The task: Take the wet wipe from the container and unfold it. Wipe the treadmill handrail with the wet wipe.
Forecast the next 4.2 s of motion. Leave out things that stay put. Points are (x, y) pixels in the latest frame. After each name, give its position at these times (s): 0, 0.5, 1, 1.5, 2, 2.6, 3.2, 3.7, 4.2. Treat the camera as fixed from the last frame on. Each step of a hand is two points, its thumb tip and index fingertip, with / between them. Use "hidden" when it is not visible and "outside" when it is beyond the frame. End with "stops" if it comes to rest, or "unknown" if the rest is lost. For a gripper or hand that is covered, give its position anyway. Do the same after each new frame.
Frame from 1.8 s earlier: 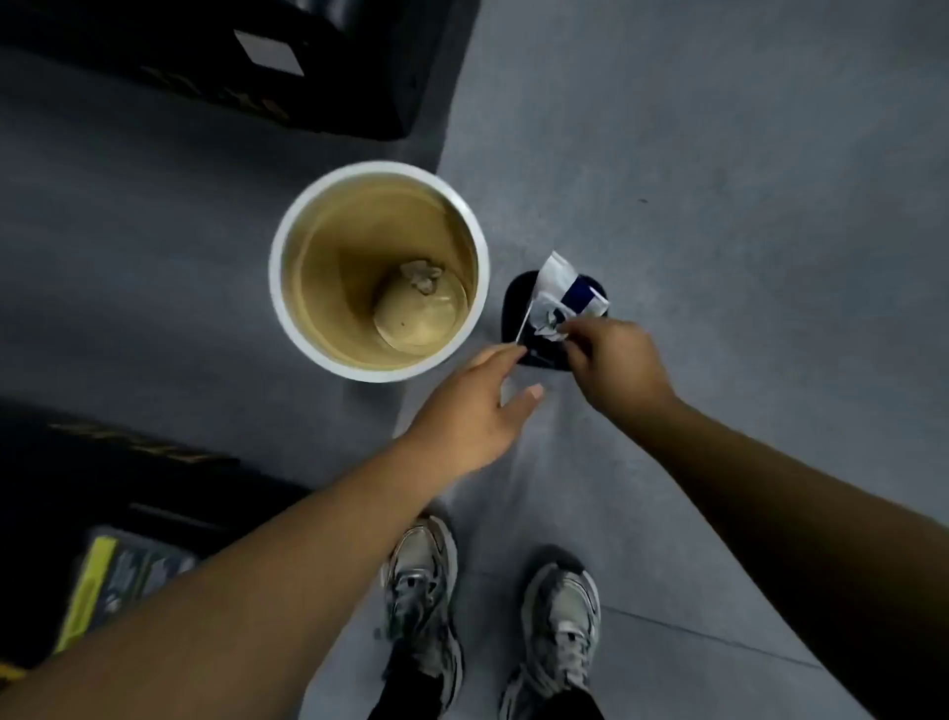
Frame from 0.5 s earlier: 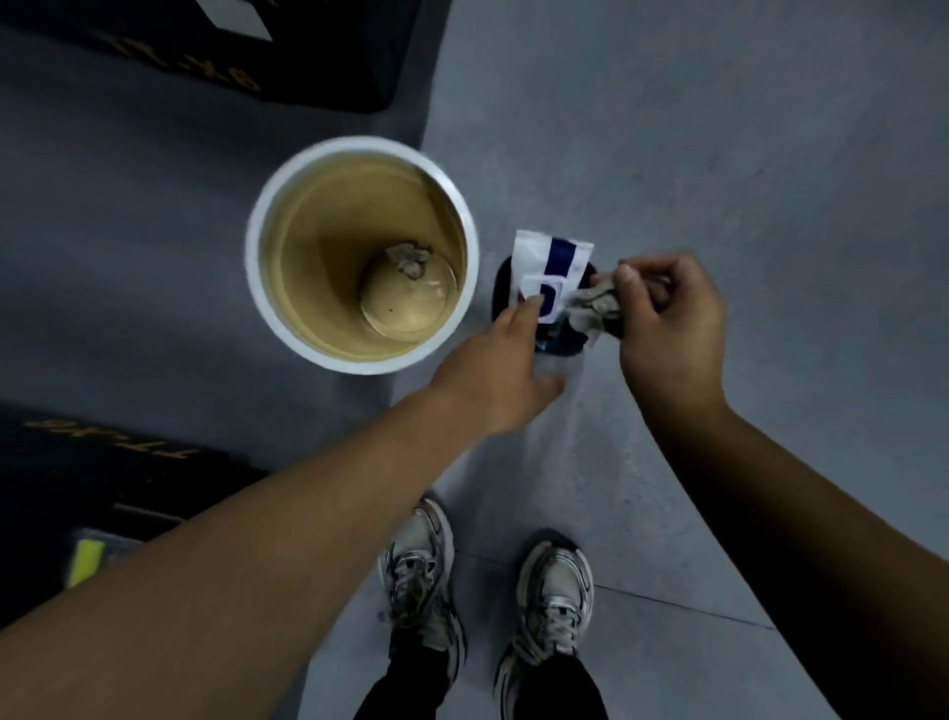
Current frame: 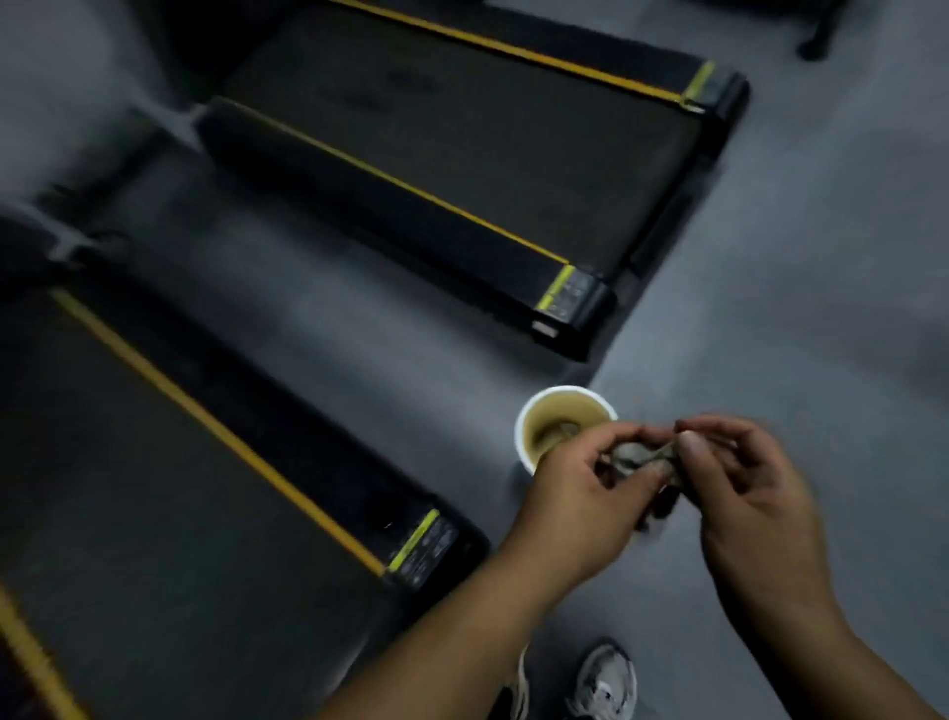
crumpled white wet wipe: (644, 460) hidden hidden hidden hidden outside outside outside outside

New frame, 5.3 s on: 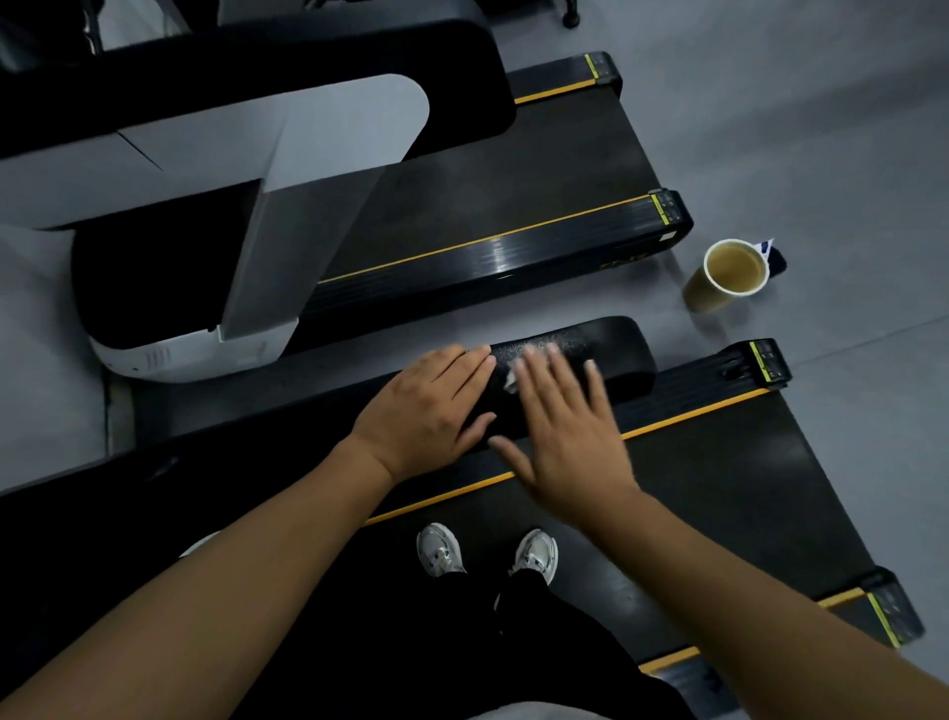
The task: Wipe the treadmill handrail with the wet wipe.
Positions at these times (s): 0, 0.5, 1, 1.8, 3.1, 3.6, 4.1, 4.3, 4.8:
crumpled white wet wipe: (513, 379) (520, 379) (561, 381) (579, 345) (585, 343) (602, 354) (650, 347) (598, 346) (653, 317)
left hand: (487, 407)/(481, 351) (487, 409)/(483, 352) (484, 406)/(480, 350) (485, 409)/(484, 351) (546, 398)/(560, 342) (554, 394)/(568, 346) stops
right hand: (500, 430)/(529, 361) (515, 433)/(542, 363) (527, 447)/(570, 379) (543, 398)/(584, 340) (566, 404)/(600, 343) (576, 407)/(620, 357) (608, 384)/(654, 354) (562, 406)/(599, 352) (648, 328)/(638, 314)

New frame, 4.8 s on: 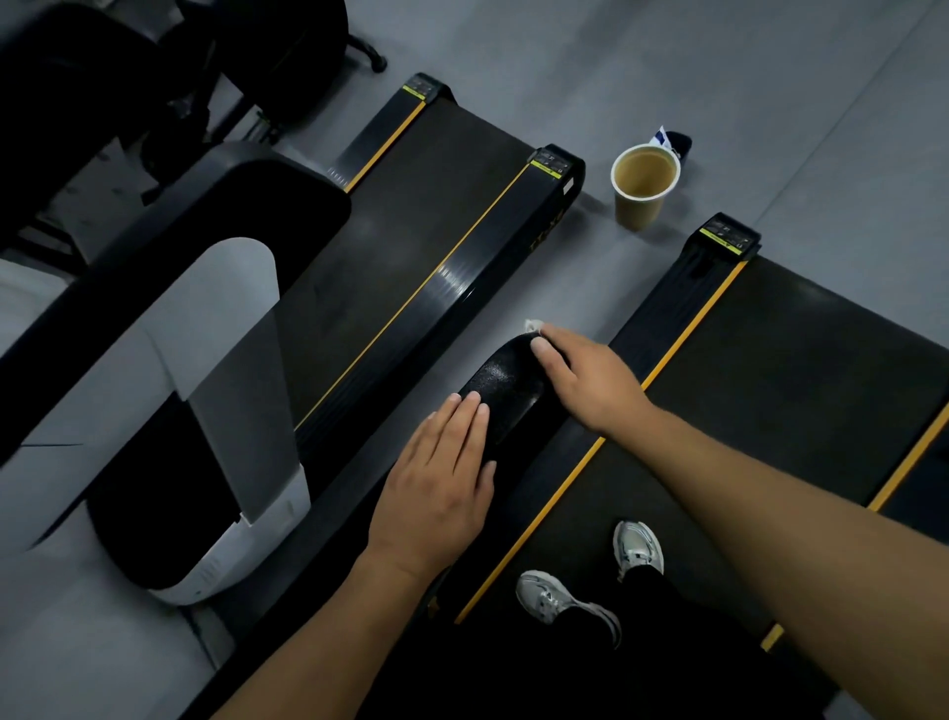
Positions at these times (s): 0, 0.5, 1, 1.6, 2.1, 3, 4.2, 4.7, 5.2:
crumpled white wet wipe: (534, 327) (530, 347) (547, 348) (526, 346) (557, 336) (540, 326) (578, 336) (538, 327) (569, 335)
left hand: (484, 458)/(472, 405) (483, 456)/(472, 404) (484, 458)/(474, 405) (484, 459)/(474, 406) (544, 398)/(540, 349) (549, 387)/(547, 346) stops
right hand: (530, 345)/(525, 326) (544, 391)/(542, 348) (560, 392)/(562, 356) (540, 392)/(541, 353) (569, 367)/(564, 335) (567, 354)/(549, 329) (589, 359)/(578, 340) (565, 342)/(543, 329) (587, 374)/(573, 352)

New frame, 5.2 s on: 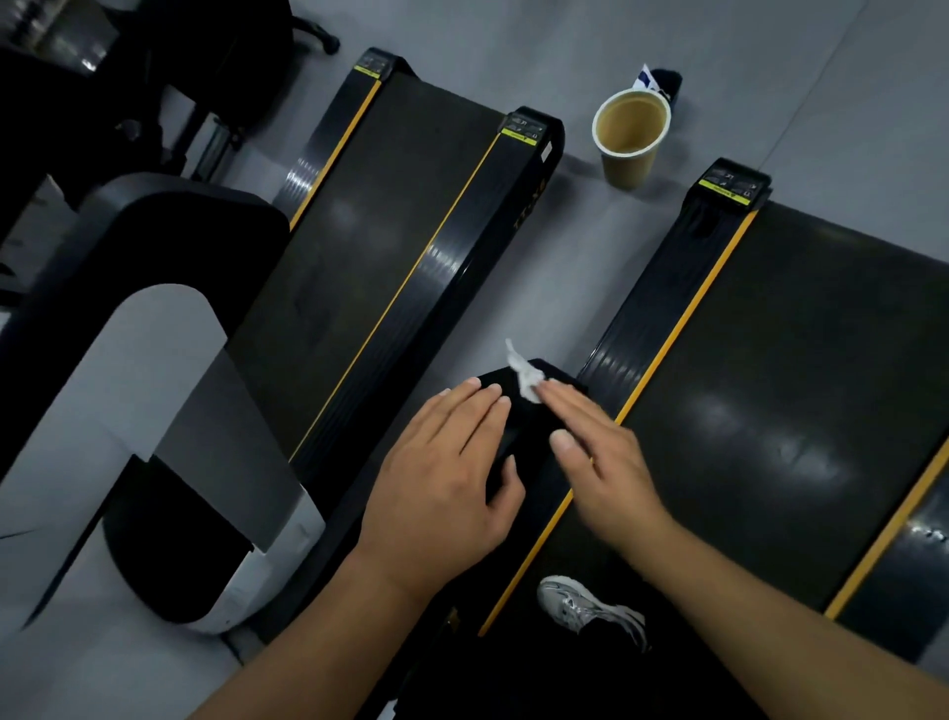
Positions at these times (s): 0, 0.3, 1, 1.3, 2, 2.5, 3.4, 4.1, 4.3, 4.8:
crumpled white wet wipe: (525, 374) (489, 365) (382, 437) (395, 429) (429, 459) (404, 524) (336, 509) (334, 517) (314, 597) (371, 575)
left hand: (502, 452)/(496, 396) (502, 455)/(492, 403) (404, 583)/(368, 522) (385, 585)/(363, 527) (386, 586)/(366, 522) (386, 589)/(364, 525) (324, 657)/(305, 602) stops
right hand: (549, 428)/(536, 391) (513, 407)/(500, 373) (396, 555)/(404, 446) (414, 527)/(428, 419) (457, 586)/(451, 477) (459, 646)/(430, 543) (348, 619)/(354, 497) (369, 622)/(373, 503) outside/(350, 598) (442, 683)/(402, 587)

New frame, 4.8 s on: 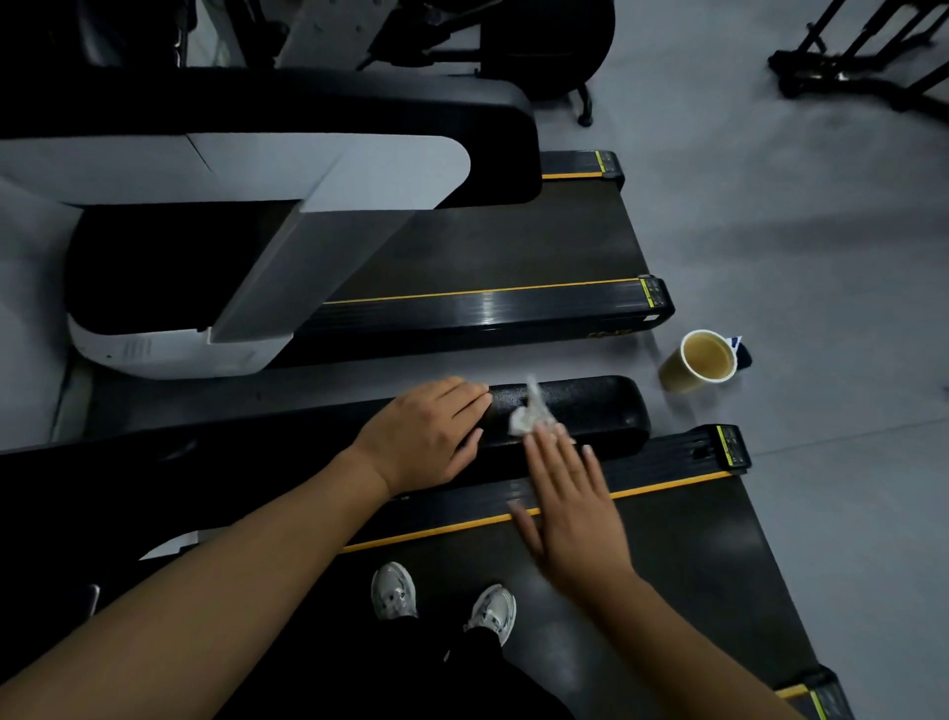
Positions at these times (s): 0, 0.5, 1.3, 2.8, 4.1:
crumpled white wet wipe: (531, 414) (542, 412) (504, 402) (457, 382) (445, 391)
left hand: (476, 428)/(482, 393) (467, 426)/(473, 397) (418, 435)/(427, 399) (392, 429)/(404, 406) (344, 443)/(359, 408)
right hand: (515, 500)/(541, 435) (508, 497)/(539, 435) (483, 485)/(511, 422) (465, 427)/(471, 403) (408, 449)/(455, 406)

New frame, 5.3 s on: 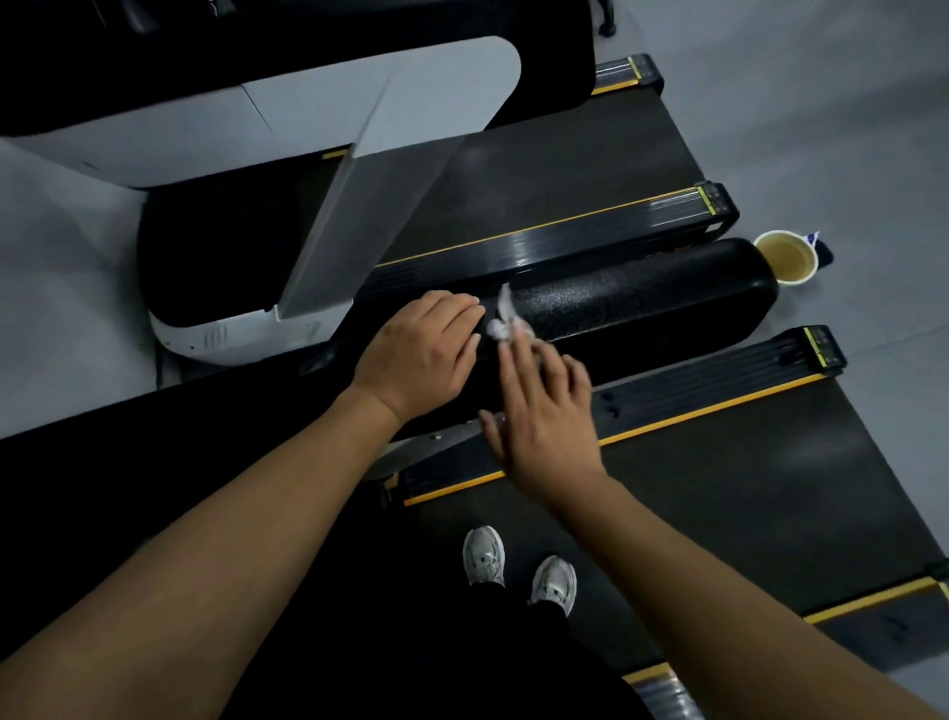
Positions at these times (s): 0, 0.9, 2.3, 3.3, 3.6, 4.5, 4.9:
crumpled white wet wipe: (507, 321) (466, 324) (425, 297) (495, 315) (495, 327) (468, 316) (441, 298)
left hand: (470, 329)/(471, 303) (437, 349)/(439, 315) (429, 347)/(430, 319) (420, 342)/(421, 326) (415, 343)/(422, 329) (373, 362)/(380, 328) (369, 359)/(367, 333)
right hand: (489, 409)/(514, 342) (469, 405)/(490, 340) (417, 327)/(443, 305) (464, 405)/(495, 338) (475, 419)/(502, 350) (439, 406)/(471, 340) (401, 377)/(444, 320)

